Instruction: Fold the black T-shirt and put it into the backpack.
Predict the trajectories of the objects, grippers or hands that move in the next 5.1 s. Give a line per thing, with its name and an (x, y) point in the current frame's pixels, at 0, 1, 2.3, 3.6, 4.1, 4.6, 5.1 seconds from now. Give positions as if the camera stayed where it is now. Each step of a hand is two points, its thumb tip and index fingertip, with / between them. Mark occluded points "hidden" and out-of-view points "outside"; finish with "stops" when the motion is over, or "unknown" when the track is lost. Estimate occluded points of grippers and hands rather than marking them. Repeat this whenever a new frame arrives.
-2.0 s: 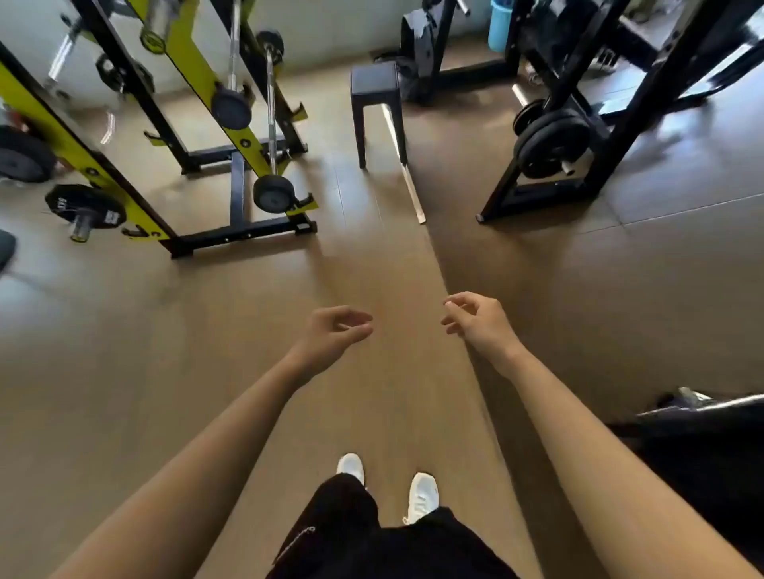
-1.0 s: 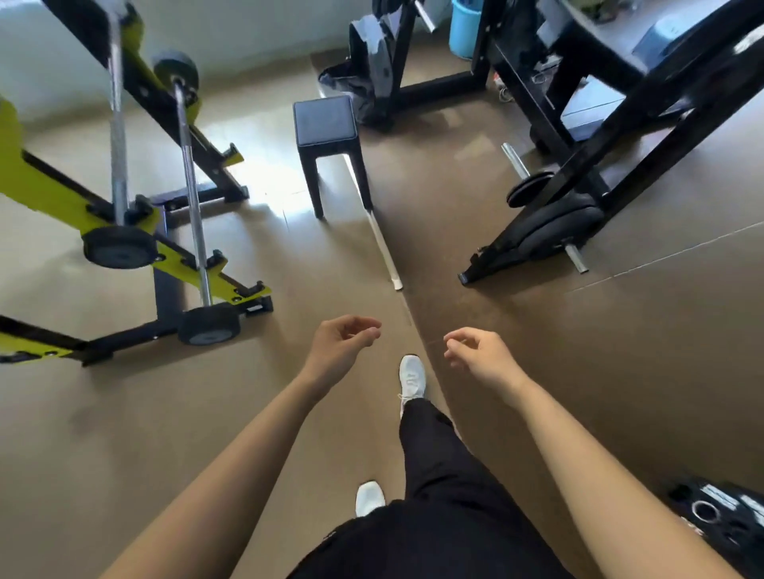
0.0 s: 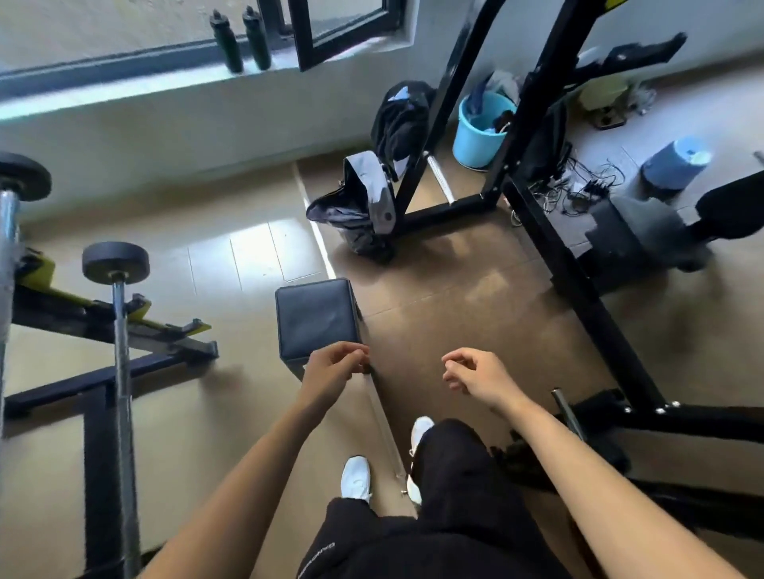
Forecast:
black T-shirt with eagle print: (403, 119) (403, 119) (385, 110) (339, 173) (329, 199) (332, 203) (328, 197)
left hand: (359, 353)/(371, 353) (363, 135)/(369, 136) (376, 86)/(362, 71) (328, 128)/(327, 141) (295, 174)/(288, 172) (292, 171)/(281, 170) (311, 186)/(305, 195)
right hand: (451, 366)/(445, 366) (407, 122)/(406, 123) (386, 44)/(389, 33) (356, 124)/(358, 119) (349, 179)/(348, 173) (359, 184)/(362, 185) (354, 159)/(356, 157)

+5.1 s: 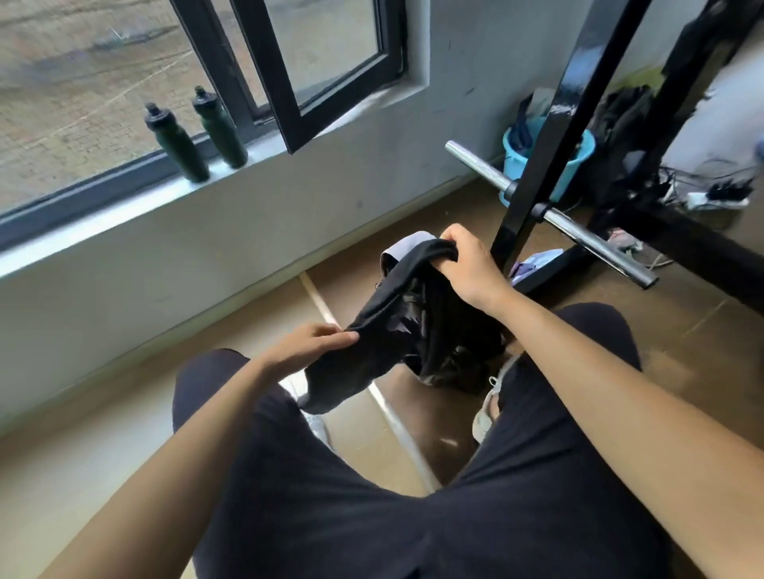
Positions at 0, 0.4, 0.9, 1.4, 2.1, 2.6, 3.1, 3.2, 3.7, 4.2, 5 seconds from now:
black T-shirt with eagle print: (382, 328) (412, 331) (357, 321) (347, 318) (386, 293) (377, 302) (339, 293) (336, 289) (352, 274) (343, 294) (336, 289)
left hand: (362, 338)/(348, 353) (397, 301)/(398, 288) (335, 292)/(343, 282) (290, 317)/(289, 299) (320, 342)/(300, 337) (294, 281)/(279, 299) (215, 189)/(218, 212) (208, 182)/(210, 203) (235, 227)/(207, 232) (210, 238)/(213, 237) (173, 233)/(179, 243)
right hand: (437, 256)/(442, 253) (386, 284)/(365, 258) (387, 328)/(384, 304) (418, 243)/(410, 250) (402, 194)/(369, 189) (416, 198)/(436, 209) (434, 272)/(435, 264) (441, 264)/(440, 262) (457, 167)/(465, 194) (463, 226)/(453, 220) (444, 200)/(448, 200)

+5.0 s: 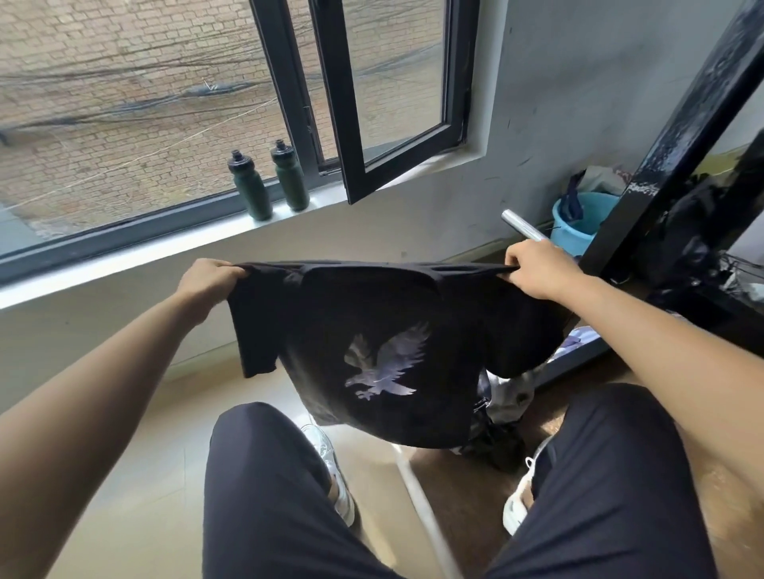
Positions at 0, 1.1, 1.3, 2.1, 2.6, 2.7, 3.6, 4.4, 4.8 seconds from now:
black T-shirt with eagle print: (388, 346) (369, 344) (368, 351) (384, 346) (377, 348) (378, 350) (395, 377) (427, 386) (402, 372)
left hand: (244, 273)/(246, 282) (233, 273)/(236, 290) (234, 293)/(238, 306) (277, 287)/(273, 272) (276, 252)/(270, 259) (278, 252)/(278, 260) (387, 279)/(394, 293) (394, 356)/(387, 352) (374, 302)/(363, 308)
right hand: (507, 272)/(511, 272) (450, 253)/(472, 258) (451, 252)/(472, 258) (442, 250)/(444, 259) (441, 249)/(445, 260) (445, 252)/(453, 263) (380, 320)/(377, 301) (455, 325)/(437, 317) (428, 312)/(426, 303)

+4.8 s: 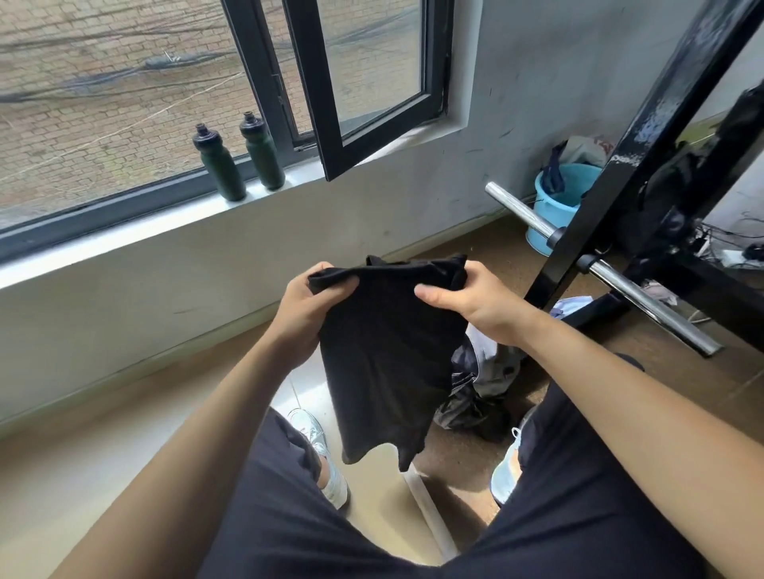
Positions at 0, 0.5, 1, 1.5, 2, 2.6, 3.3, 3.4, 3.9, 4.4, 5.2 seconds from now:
black T-shirt with eagle print: (388, 352) (396, 331) (405, 287) (385, 297) (378, 307) (355, 329) (380, 298) (379, 300) (373, 310) (355, 331) (388, 332)
left hand: (356, 281)/(345, 288) (386, 331)/(371, 313) (376, 323)/(378, 339) (308, 282)/(323, 284) (328, 259)/(349, 245) (327, 260)/(342, 253) (295, 275)/(312, 275) (297, 273)/(311, 279) (291, 226)/(312, 240) (240, 255)/(290, 265) (353, 322)/(318, 300)
right hand: (413, 289)/(410, 280) (393, 205)/(386, 208) (466, 169)/(475, 158) (487, 305)/(496, 294) (423, 378)/(426, 375) (393, 303)/(398, 282) (450, 233)/(442, 243) (448, 231)/(437, 244) (438, 212)/(401, 258) (400, 324)/(388, 308) (429, 329)/(438, 324)

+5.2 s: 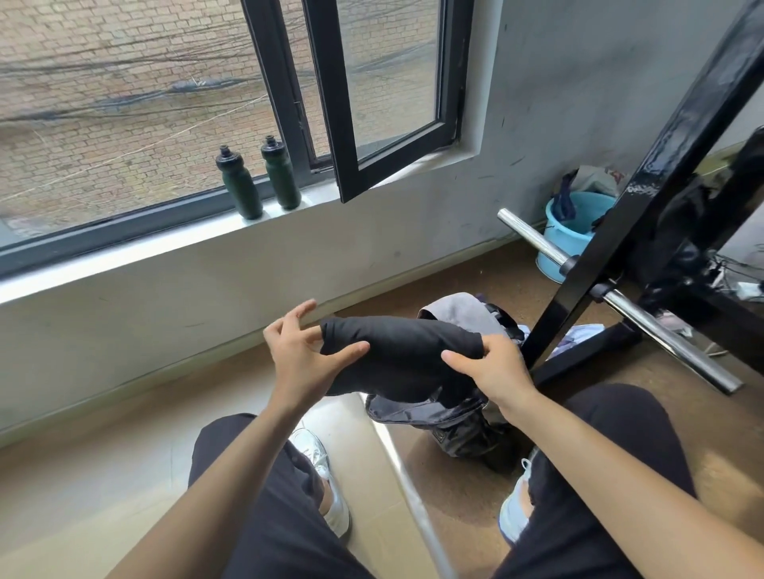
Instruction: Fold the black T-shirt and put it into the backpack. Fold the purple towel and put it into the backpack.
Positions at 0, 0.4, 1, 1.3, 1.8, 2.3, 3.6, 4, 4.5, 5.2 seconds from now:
black T-shirt with eagle print: (400, 356) (412, 358) (423, 372) (437, 415) (428, 423) (414, 420) (426, 370) (435, 381) (440, 392) hidden
gray and black backpack: (456, 388) (456, 388) (456, 388) (456, 388) (456, 388) (456, 388) (414, 301) (411, 317) (412, 322) (442, 322)
left hand: (366, 345)/(332, 320) (373, 347)/(362, 318) (439, 409)/(436, 367) (413, 416)/(420, 385) (429, 425)/(418, 412) (415, 412)/(420, 389) (378, 387)/(387, 381) (374, 399)/(382, 391) (374, 392)/(381, 388) (418, 346)/(416, 356)
right hand: (442, 354)/(451, 349) (455, 326)/(456, 310) (428, 366)/(421, 351) (439, 401)/(446, 378) (450, 413)/(465, 408) (425, 426)/(421, 397) (449, 395)/(428, 371) (429, 399)/(430, 387) (412, 396)/(418, 394) (478, 342)/(490, 312)

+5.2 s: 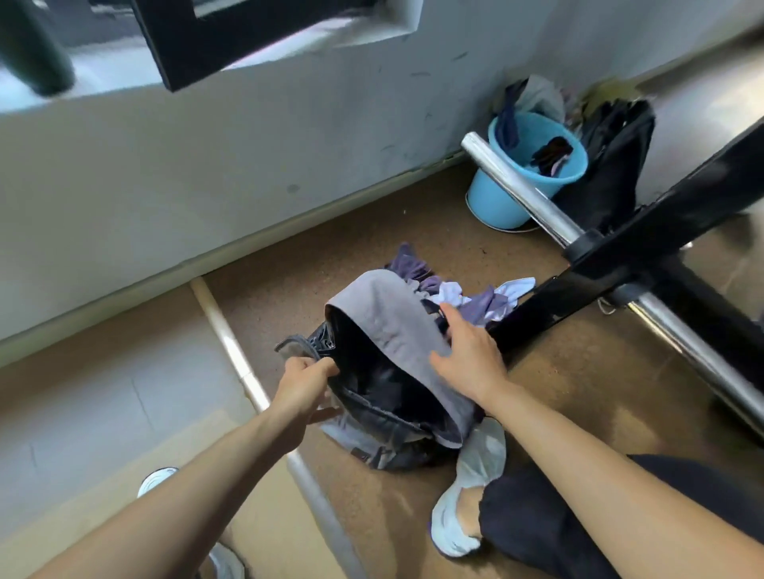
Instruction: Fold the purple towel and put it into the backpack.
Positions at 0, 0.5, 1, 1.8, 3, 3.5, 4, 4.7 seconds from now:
gray and black backpack: (384, 368) (364, 394) (373, 385) (358, 387) (361, 424) stops
bunch of purple, gray and white towels: (424, 281) (424, 281) (419, 287) (413, 229) (348, 288) (338, 290) (328, 291) (384, 418)
pale blue cloth: (511, 293) (511, 293) (511, 293) (511, 293) (479, 312) (462, 303) (440, 294) (459, 427)
left hand: (335, 368)/(331, 378) (351, 354)/(324, 347) (343, 343)/(328, 324) (339, 357)/(311, 348) (334, 315)/(328, 301) unknown
right hand: (428, 355)/(443, 304) (389, 340)/(382, 330) (401, 324)/(439, 295) (409, 254)/(425, 233) (429, 325)/(444, 317) (410, 301)/(413, 300) (390, 281)/(396, 286) (486, 378)/(492, 352)

